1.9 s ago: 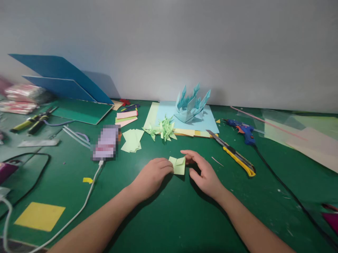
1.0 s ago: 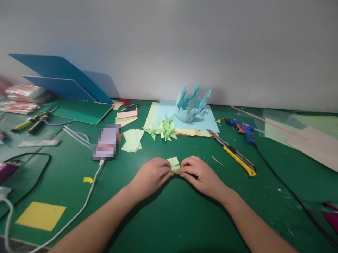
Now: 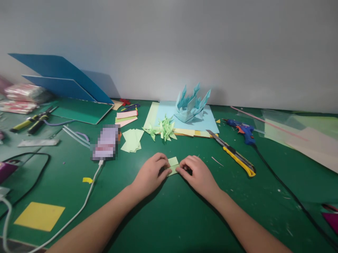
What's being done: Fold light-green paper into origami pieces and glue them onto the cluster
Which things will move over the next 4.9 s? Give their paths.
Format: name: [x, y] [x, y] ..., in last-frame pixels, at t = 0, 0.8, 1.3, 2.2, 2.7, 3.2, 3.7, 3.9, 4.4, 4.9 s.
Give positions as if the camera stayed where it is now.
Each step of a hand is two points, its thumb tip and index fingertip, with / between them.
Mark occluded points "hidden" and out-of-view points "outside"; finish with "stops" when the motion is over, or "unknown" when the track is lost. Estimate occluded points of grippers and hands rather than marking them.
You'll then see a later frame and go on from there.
left hand: [170, 168]/[170, 171] [170, 168]/[173, 169] [170, 168]/[174, 170] [166, 167]/[170, 176] [169, 168]/[173, 156] [172, 166]/[173, 160] [167, 167]/[164, 164] [167, 168]/[165, 162] [170, 167]/[170, 159] [169, 167]/[170, 159]
right hand: [177, 167]/[182, 172] [179, 165]/[182, 172] [180, 165]/[182, 169] [168, 172]/[172, 179] [167, 177]/[175, 161] [181, 166]/[179, 170] [187, 159]/[185, 165] [173, 177]/[181, 168] [183, 164]/[178, 159] [180, 167]/[175, 165]

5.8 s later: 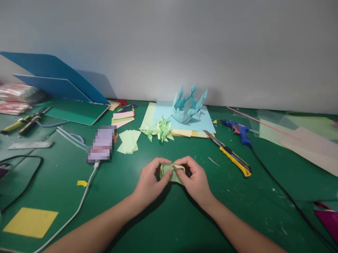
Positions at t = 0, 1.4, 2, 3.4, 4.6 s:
light-green folded origami paper: [172, 173] [172, 173] [166, 165] [164, 163] [166, 167]
left hand: [168, 170]/[170, 165] [170, 173]/[166, 161] [163, 163]/[159, 157] [168, 166]/[161, 158] [166, 170]/[160, 158]
right hand: [176, 166]/[175, 167] [177, 169]/[179, 164] [172, 169]/[172, 163] [173, 171]/[168, 175] [176, 169]/[173, 174]

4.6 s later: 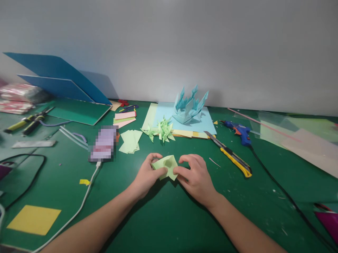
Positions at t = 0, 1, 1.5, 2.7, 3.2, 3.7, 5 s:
light-green folded origami paper: [167, 167] [166, 166] [166, 169] [171, 178] [172, 180] [173, 182] [177, 176]
left hand: [168, 169]/[161, 157] [173, 168]/[163, 159] [178, 172]/[170, 161] [173, 166]/[168, 171] [173, 169]/[171, 169] [174, 169]/[169, 174] [178, 176]/[170, 172]
right hand: [178, 169]/[175, 174] [176, 166]/[177, 174] [176, 168]/[181, 176] [176, 167]/[178, 175] [177, 166]/[177, 174] [176, 166]/[183, 176] [178, 165]/[180, 168]

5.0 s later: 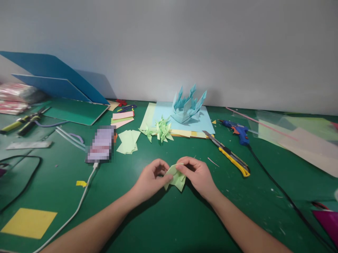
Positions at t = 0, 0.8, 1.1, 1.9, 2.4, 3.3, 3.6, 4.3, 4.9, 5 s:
light-green folded origami paper: [175, 177] [174, 181] [173, 181] [173, 182] [167, 174] [170, 168] [169, 169] [173, 176] stops
left hand: [176, 177]/[168, 173] [173, 172]/[168, 175] [174, 170]/[166, 173] [175, 172]/[168, 175] [168, 162]/[162, 167] [167, 169]/[169, 155] [165, 164]/[168, 157] [169, 170]/[173, 165] stops
right hand: [177, 165]/[178, 169] [174, 167]/[176, 171] [173, 165]/[176, 171] [173, 168]/[175, 173] [184, 157]/[178, 159] [177, 169]/[174, 165] [174, 169]/[171, 167] [174, 166]/[176, 168] [174, 169]/[175, 171] [175, 169]/[174, 171]

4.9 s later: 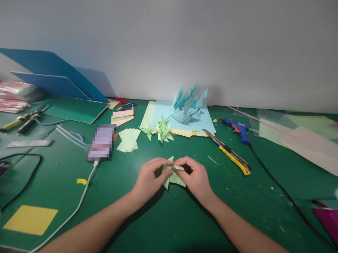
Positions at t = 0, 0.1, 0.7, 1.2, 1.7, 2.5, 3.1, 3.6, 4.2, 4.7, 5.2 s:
light-green folded origami paper: [174, 176] [174, 176] [170, 171] [169, 170] [170, 171] [165, 163] [164, 162] [164, 161] [164, 162] [163, 163] [165, 165]
left hand: [170, 170]/[174, 165] [170, 170]/[174, 165] [169, 168]/[161, 157] [168, 169]/[163, 160] [168, 169]/[164, 162] [167, 160]/[166, 158] [167, 158]/[166, 158] [170, 163]/[168, 160] [168, 165]/[165, 153] [168, 161]/[163, 153] [172, 167]/[166, 159]
right hand: [174, 167]/[175, 169] [175, 167]/[174, 169] [174, 169]/[170, 166] [174, 169]/[172, 170] [174, 168]/[172, 171] [173, 168]/[169, 162] [173, 168]/[168, 169] [173, 169]/[165, 171] [170, 169]/[168, 171] [177, 163]/[171, 159] [173, 165]/[174, 173]

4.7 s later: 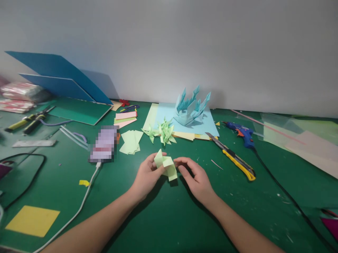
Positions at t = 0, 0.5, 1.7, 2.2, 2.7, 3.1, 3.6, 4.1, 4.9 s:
light-green folded origami paper: [166, 166] [168, 168] [171, 172] [173, 172] [170, 167] stops
left hand: [171, 163]/[166, 155] [176, 170]/[170, 162] [168, 164]/[164, 166] [164, 166]/[167, 169] [164, 166]/[160, 160] [161, 167]/[162, 170] [152, 169]/[162, 179] [159, 172]/[167, 178] [163, 174]/[162, 180]
right hand: [180, 166]/[174, 162] [176, 168]/[177, 176] [178, 167]/[180, 175] [179, 165]/[179, 170] [174, 172]/[175, 169] [179, 169]/[173, 172] [186, 173]/[172, 176] [177, 173]/[170, 178] [172, 176]/[169, 179]

